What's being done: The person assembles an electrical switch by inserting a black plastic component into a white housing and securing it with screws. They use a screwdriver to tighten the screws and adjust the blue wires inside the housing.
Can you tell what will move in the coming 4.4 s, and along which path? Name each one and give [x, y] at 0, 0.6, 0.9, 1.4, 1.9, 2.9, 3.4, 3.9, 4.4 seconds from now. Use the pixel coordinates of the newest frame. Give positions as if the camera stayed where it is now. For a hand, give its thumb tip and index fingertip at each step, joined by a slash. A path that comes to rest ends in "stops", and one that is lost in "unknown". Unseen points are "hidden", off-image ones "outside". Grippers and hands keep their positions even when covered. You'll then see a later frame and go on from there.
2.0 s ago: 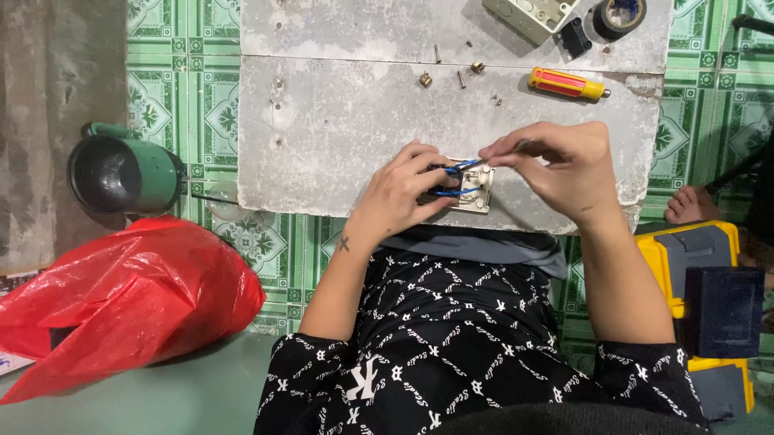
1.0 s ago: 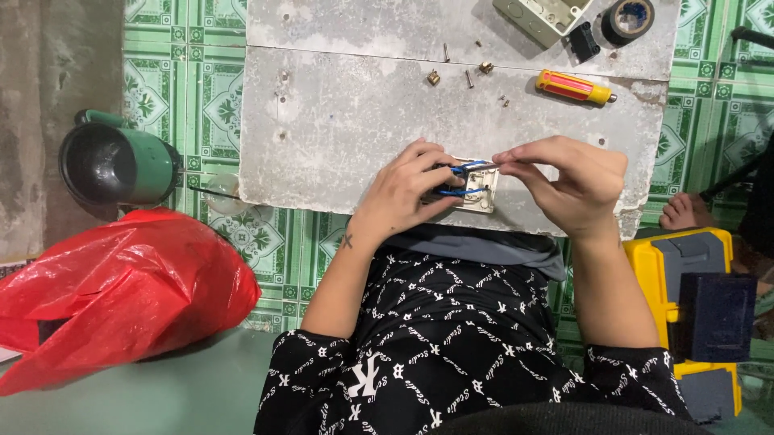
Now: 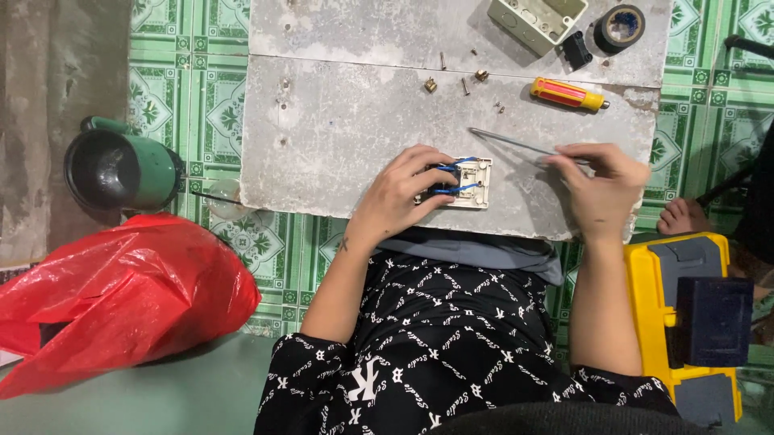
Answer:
black plastic switch component: [576, 51] [582, 54] [609, 57] [492, 20] [467, 41] [480, 58] [489, 65] stops
small brass terminal: [481, 75] [481, 75] [481, 75] [481, 75] [498, 57] [504, 44] [501, 49] [499, 51] [495, 58]
left hand: [451, 199]/[449, 185] [451, 199]/[455, 181] [453, 163]/[458, 140] [475, 36]/[493, 0] [456, 51]/[472, 26] [470, 69]/[464, 52] [470, 75]/[488, 50] stops
right hand: [546, 155]/[566, 149] [579, 72]/[602, 56] [604, 79]/[620, 56] [503, 57]/[512, 48] [503, 67]/[501, 56] [515, 52]/[524, 38] [507, 62]/[513, 47] [503, 65]/[511, 48] [500, 69]/[499, 54]

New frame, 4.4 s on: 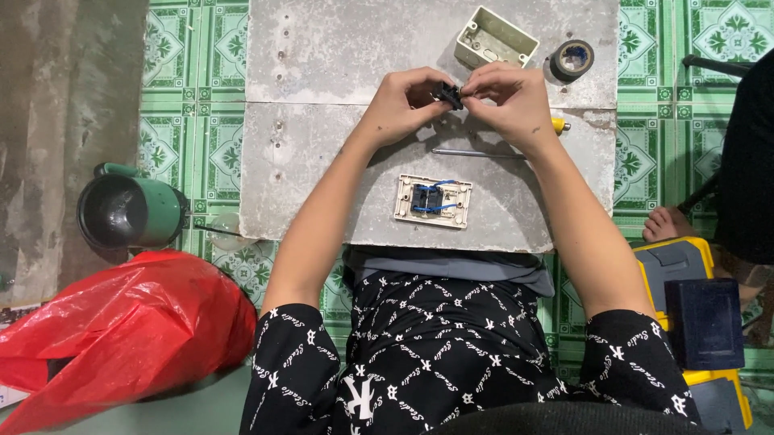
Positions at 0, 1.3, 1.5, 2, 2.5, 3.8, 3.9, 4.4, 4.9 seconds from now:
black plastic switch component: [449, 94] [421, 58] [420, 58] [425, 66] [437, 86] [450, 103] [449, 103] [458, 118] [513, 191]
small brass terminal: [460, 94] hidden hidden hidden hidden hidden hidden [465, 129] [511, 201]
small brass terminal: [407, 121] [407, 121] [408, 120] [439, 116] [457, 85] [450, 96] [450, 96] [452, 97] [514, 173]
left hand: [445, 111]/[453, 90] [425, 72]/[420, 52] [422, 72]/[419, 53] [426, 80]/[426, 60] [435, 100]/[443, 83] [446, 118]/[456, 100] [445, 119]/[457, 99] [460, 129]/[453, 78] [434, 217]/[430, 163]
right hand: [465, 103]/[462, 91] [426, 126]/[422, 111] [415, 128]/[411, 119] [441, 117]/[443, 106] [463, 91]/[460, 78] [460, 102]/[460, 95] [459, 101]/[454, 86] [458, 147]/[455, 96] [496, 209]/[508, 165]

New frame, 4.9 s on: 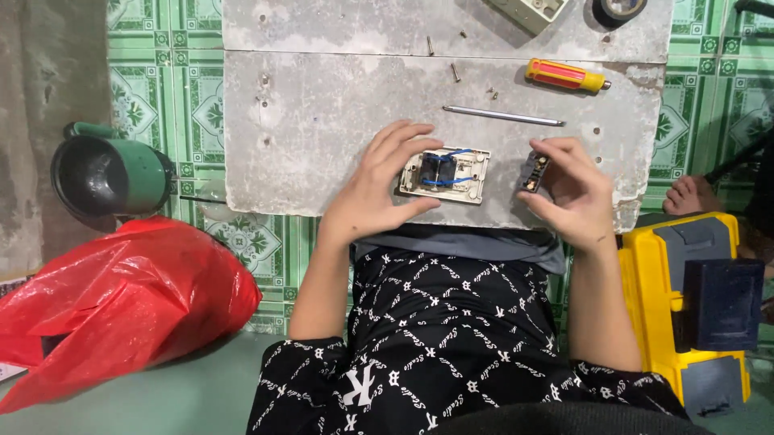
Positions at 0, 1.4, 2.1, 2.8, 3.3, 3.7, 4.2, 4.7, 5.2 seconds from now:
white switch housing with blue wires: [444, 174] [445, 194] [448, 198] [439, 181] stops
black plastic switch component: [533, 173] [495, 194] [480, 198] [468, 181] [461, 180] stops
left hand: [443, 206]/[441, 144] [450, 227]/[430, 163] [452, 232]/[427, 182] [443, 214]/[422, 167] [452, 188]/[443, 185] [441, 183]/[437, 184] [443, 192]/[438, 181] [439, 198]/[439, 179] [436, 194]/[436, 178]
right hand: [512, 192]/[530, 142] [486, 206]/[493, 174] [476, 209]/[483, 184] [463, 192]/[470, 172] [461, 195]/[460, 169] stops

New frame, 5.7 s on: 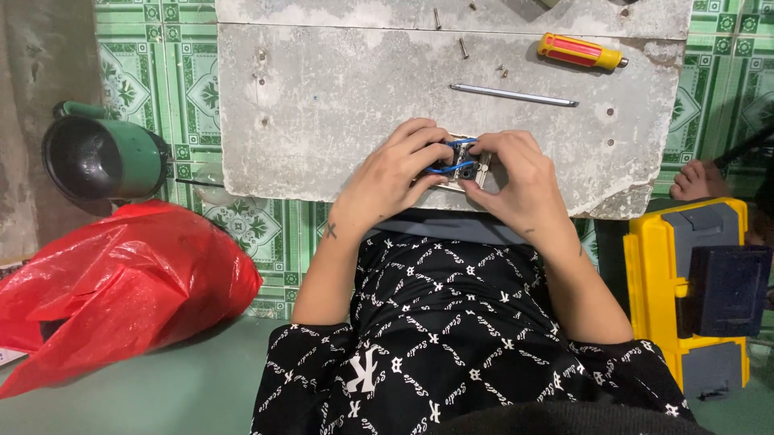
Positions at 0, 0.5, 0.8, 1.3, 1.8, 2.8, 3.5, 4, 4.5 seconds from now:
black plastic switch component: [468, 162] [494, 148] [525, 125] [499, 114] stops
right hand: [469, 181]/[473, 151] [488, 168]/[506, 136] [534, 132]/[528, 112] [463, 173]/[468, 148] [473, 168]/[472, 153] [462, 140]/[468, 139] [466, 147]/[472, 144] [466, 171]/[469, 166] [462, 172]/[468, 166]

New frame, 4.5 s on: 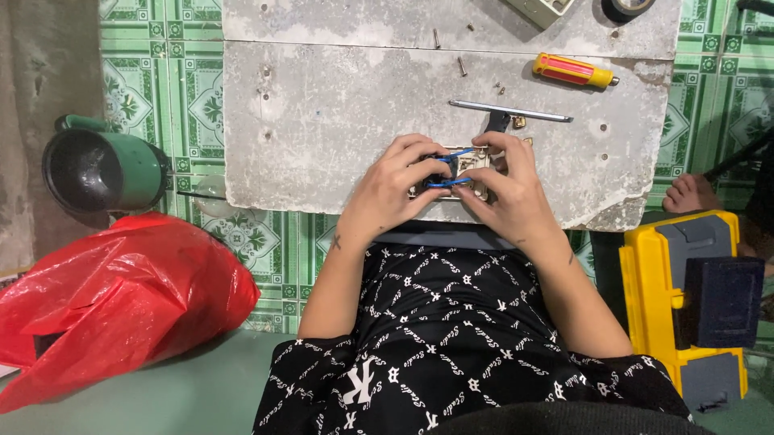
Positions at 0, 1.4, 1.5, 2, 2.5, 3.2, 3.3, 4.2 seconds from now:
metal screwdriver shaft: [510, 110] [534, 109] [531, 130] [482, 190] [474, 187] stops
left hand: [446, 189]/[451, 171] [444, 195]/[442, 179] stops
right hand: [457, 182]/[463, 177] [536, 112]/[539, 117] [554, 137]/[555, 147] [470, 191]/[466, 188] [456, 194]/[464, 187] [463, 182]/[471, 178] [462, 181]/[482, 176] [472, 187]/[467, 175]

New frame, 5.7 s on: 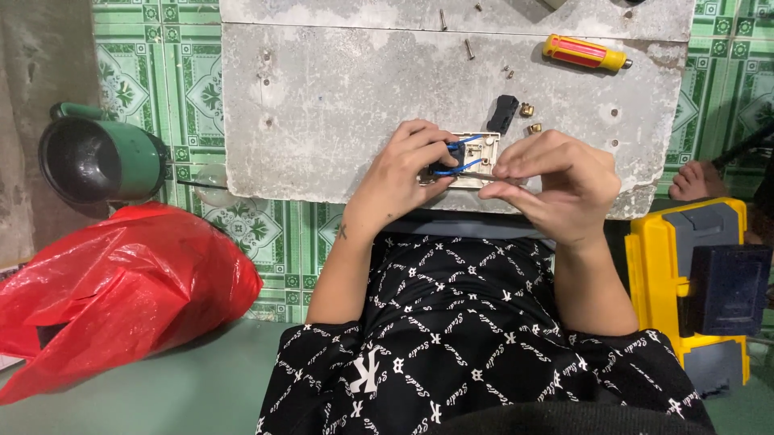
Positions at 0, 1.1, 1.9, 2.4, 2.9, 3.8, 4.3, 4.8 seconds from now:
metal screwdriver shaft: [490, 178] [497, 174] [495, 175] [488, 177] [501, 171] [546, 192] [572, 193] [572, 193]
right hand: [484, 178]/[511, 168] [493, 177]/[496, 156] [485, 171]/[485, 165] [476, 182]/[490, 183] [504, 168]/[498, 167] [539, 201]/[558, 187] [474, 177]/[478, 173] [473, 178]/[476, 172]

